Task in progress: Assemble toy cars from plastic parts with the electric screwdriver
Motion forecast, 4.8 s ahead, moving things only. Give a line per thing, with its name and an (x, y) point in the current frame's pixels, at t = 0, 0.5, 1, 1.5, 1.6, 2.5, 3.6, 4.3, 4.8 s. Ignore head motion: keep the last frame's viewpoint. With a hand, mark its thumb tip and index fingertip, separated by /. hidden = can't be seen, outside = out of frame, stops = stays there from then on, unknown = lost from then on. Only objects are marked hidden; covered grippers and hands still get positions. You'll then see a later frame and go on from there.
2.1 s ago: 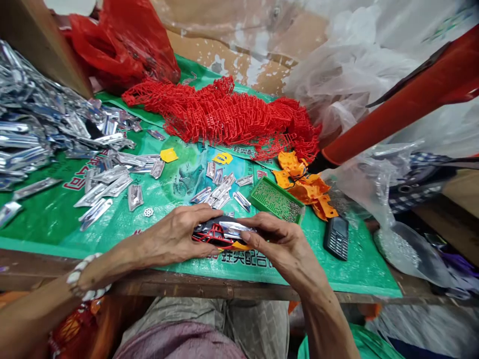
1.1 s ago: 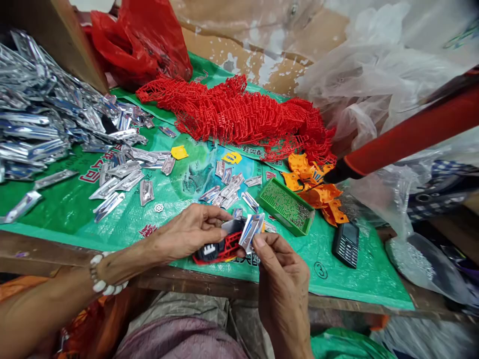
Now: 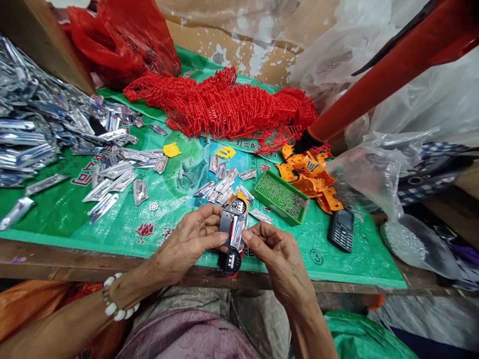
toy car: (233, 235) (224, 231) (85, 186) (56, 197) (77, 200) (203, 227) (206, 241) (209, 240) (212, 238)
chrome side panel: (237, 231) (258, 231) (239, 224) stops
chrome side panel: (140, 190) (140, 190) (133, 189) (127, 187) (138, 187) (210, 230) (207, 240) (214, 237) (218, 234)
left hand: (237, 237)/(233, 222) (221, 228)/(219, 218) (68, 188)/(66, 173) (39, 195)/(40, 181) (62, 197)/(67, 184) (199, 226)/(198, 217) (217, 239)/(198, 225) (217, 233)/(202, 228) (218, 229)/(206, 225)
right hand: (241, 229)/(246, 247) (259, 229)/(261, 248) (216, 216)/(220, 215) (141, 196)/(140, 200) (150, 190)/(155, 199) (217, 231)/(216, 238) (211, 231)/(223, 226) (217, 253)/(211, 231) (217, 245)/(208, 236)

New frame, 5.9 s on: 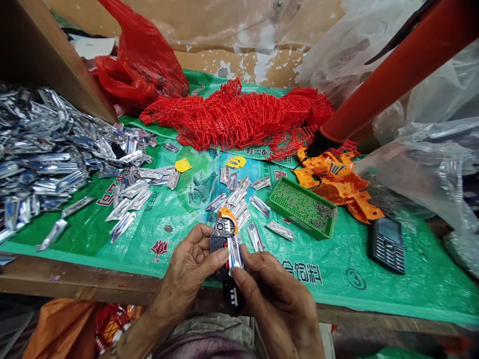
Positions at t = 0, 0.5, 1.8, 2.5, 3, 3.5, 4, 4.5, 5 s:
toy car: (228, 258) (229, 259) (231, 260) (228, 245) (245, 254) (257, 251) (267, 253) stops
chrome side panel: (234, 254) (235, 255) (235, 256) (229, 252) (248, 253) (255, 246) (264, 247) stops
red electric screwdriver: (397, 75) (397, 75) (397, 75) (397, 75) (397, 75) (397, 75) (397, 75) (397, 75) outside
left hand: (231, 249)/(220, 243) (234, 247)/(222, 244) (237, 251)/(226, 240) (234, 249)/(217, 229) (248, 282)/(259, 225) (252, 267)/(259, 246) (237, 247)/(270, 231) (233, 241)/(278, 223) (235, 241)/(271, 231)
right hand: (237, 274)/(230, 250) (235, 267)/(228, 256) (237, 269)/(227, 262) (231, 258)/(229, 235) (255, 255)/(246, 237) (264, 242)/(258, 233) (277, 259)/(271, 237) (452, 112)/outside (455, 54)/(457, 62)

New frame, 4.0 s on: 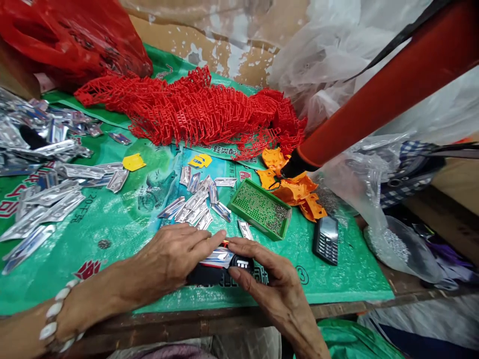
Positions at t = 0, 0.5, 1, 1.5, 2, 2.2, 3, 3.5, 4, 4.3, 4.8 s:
red electric screwdriver: (382, 100) (382, 100) outside hidden hidden hidden hidden (358, 171) hidden (359, 169) (364, 188)
left hand: (191, 257)/(225, 238) (187, 250)/(229, 232) (189, 250)/(227, 237) (184, 249)/(232, 235) (184, 250)/(233, 236) (184, 249)/(234, 237) (185, 249)/(233, 238) (183, 247)/(231, 239) (189, 247)/(232, 240) (185, 246)/(231, 241) (190, 248)/(230, 241)
right hand: (228, 270)/(222, 248) (375, 131)/(451, 89) (383, 72)/(383, 82) unknown

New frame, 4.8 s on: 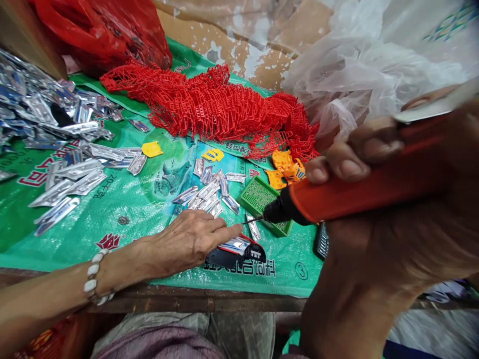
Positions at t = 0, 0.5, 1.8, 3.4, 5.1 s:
red electric screwdriver: (393, 175) hidden (378, 198) (377, 213) hidden

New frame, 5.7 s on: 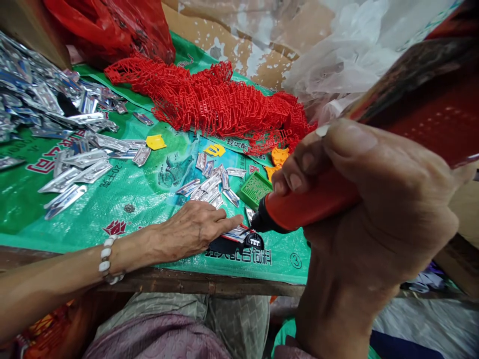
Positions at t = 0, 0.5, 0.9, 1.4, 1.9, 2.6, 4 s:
red electric screwdriver: hidden hidden hidden hidden (408, 153) (441, 115) (405, 119)

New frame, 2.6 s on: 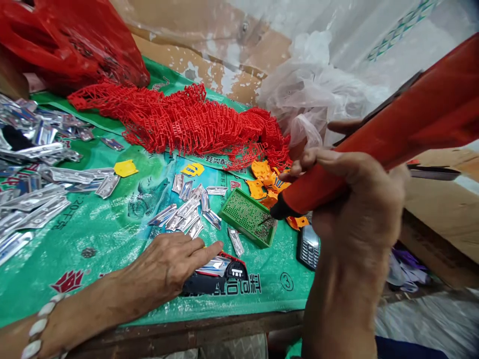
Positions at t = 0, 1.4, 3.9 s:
red electric screwdriver: (382, 142) (358, 144) hidden
left hand: (182, 256)/(220, 248) (185, 256)/(222, 245) (181, 259)/(196, 261)
right hand: (324, 153)/(348, 126) (277, 160)/(291, 148) unknown

